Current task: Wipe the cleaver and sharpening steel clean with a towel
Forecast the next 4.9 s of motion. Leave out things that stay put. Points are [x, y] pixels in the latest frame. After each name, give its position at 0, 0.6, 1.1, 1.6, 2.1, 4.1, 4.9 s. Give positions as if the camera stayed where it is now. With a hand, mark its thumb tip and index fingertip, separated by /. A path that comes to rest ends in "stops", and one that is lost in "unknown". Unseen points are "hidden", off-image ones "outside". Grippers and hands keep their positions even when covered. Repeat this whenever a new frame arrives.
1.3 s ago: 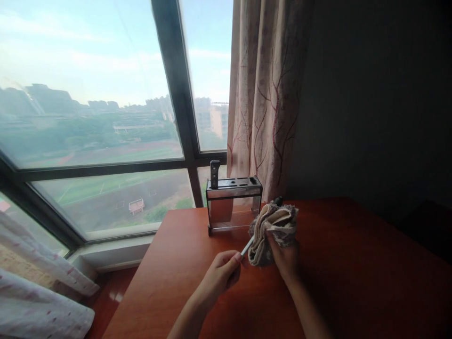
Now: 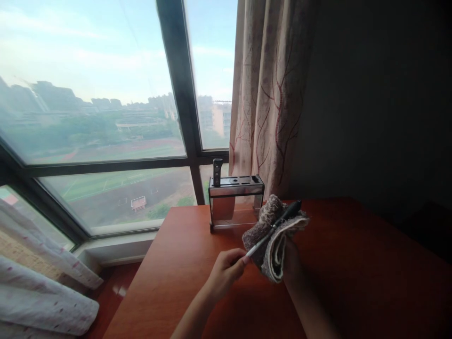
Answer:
sharpening steel with black handle: [260, 244] [248, 252] [256, 239] [253, 243] [258, 253] [258, 246] [255, 243]
folded gray-brown towel: hidden [271, 232] [280, 232] [287, 227] [287, 231] [291, 231] [292, 227]
left hand: [249, 258]/[251, 267] [247, 253]/[248, 268] [243, 252]/[249, 269] [243, 253]/[241, 258] [250, 259]/[247, 278] [241, 255]/[241, 257] [238, 251]/[239, 255]

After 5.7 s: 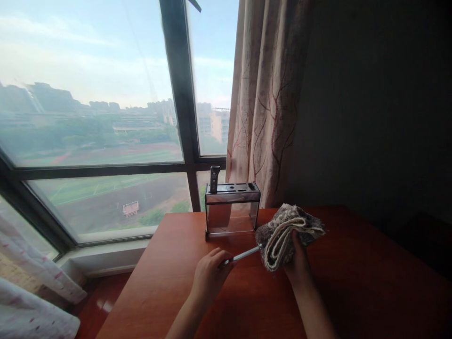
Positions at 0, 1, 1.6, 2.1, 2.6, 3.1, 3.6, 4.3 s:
sharpening steel with black handle: [251, 251] [251, 253] [248, 254] [251, 255] [255, 261] [248, 261] [248, 256] [256, 271]
folded gray-brown towel: [286, 235] [287, 236] [285, 236] [287, 234] [277, 239] [275, 239] [275, 240] hidden
left hand: [235, 262]/[233, 265] [234, 262]/[232, 268] [234, 264]/[232, 266] [238, 264]/[236, 277] [246, 266]/[249, 285] [245, 266]/[246, 269] [243, 263]/[241, 280] [248, 270]/[249, 296]
right hand: [294, 231]/[288, 226] [294, 232]/[285, 228] [291, 231]/[287, 225] [292, 230]/[290, 225] [286, 239]/[275, 237] [273, 233]/[277, 226] [271, 235]/[273, 234] unknown

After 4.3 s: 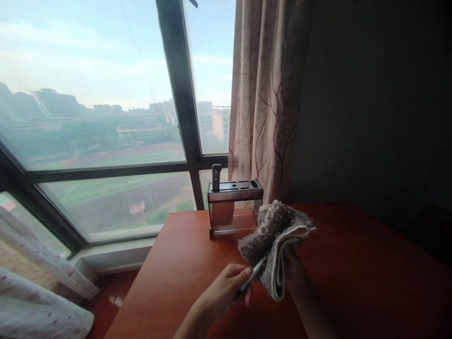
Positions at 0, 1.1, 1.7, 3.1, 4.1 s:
sharpening steel with black handle: [258, 267] [259, 273] [249, 251] [252, 271] [255, 266]
folded gray-brown towel: hidden [281, 245] [278, 234] [272, 240] hidden
left hand: [251, 266]/[252, 292] [256, 271]/[259, 294] [243, 259]/[243, 259] [252, 264]/[255, 285] [252, 266]/[254, 282]

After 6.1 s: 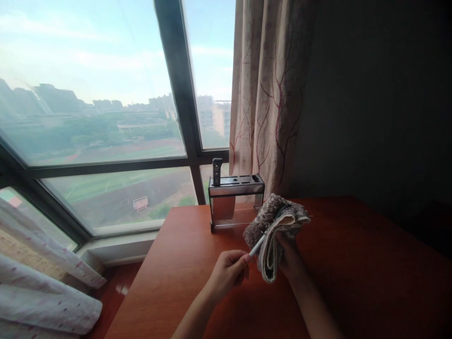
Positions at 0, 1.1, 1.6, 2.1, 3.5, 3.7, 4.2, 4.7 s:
sharpening steel with black handle: [257, 246] [261, 245] [262, 250] [263, 250] [261, 253] [256, 247] [257, 249] [261, 254]
folded gray-brown towel: [276, 234] [293, 225] [289, 229] [293, 229] [298, 226] [295, 223] [298, 226] hidden
left hand: [250, 255]/[251, 270] [248, 258]/[251, 249] [252, 261]/[253, 255] [252, 260]/[256, 258] [253, 261]/[252, 274] [245, 255]/[245, 256] [246, 256]/[246, 263] [252, 256]/[256, 275]
right hand: [275, 233]/[275, 227] [300, 223]/[292, 218] [291, 220]/[292, 216] [302, 218]/[295, 213] [305, 220]/[299, 214] [298, 219]/[300, 215] [304, 220]/[298, 215] unknown

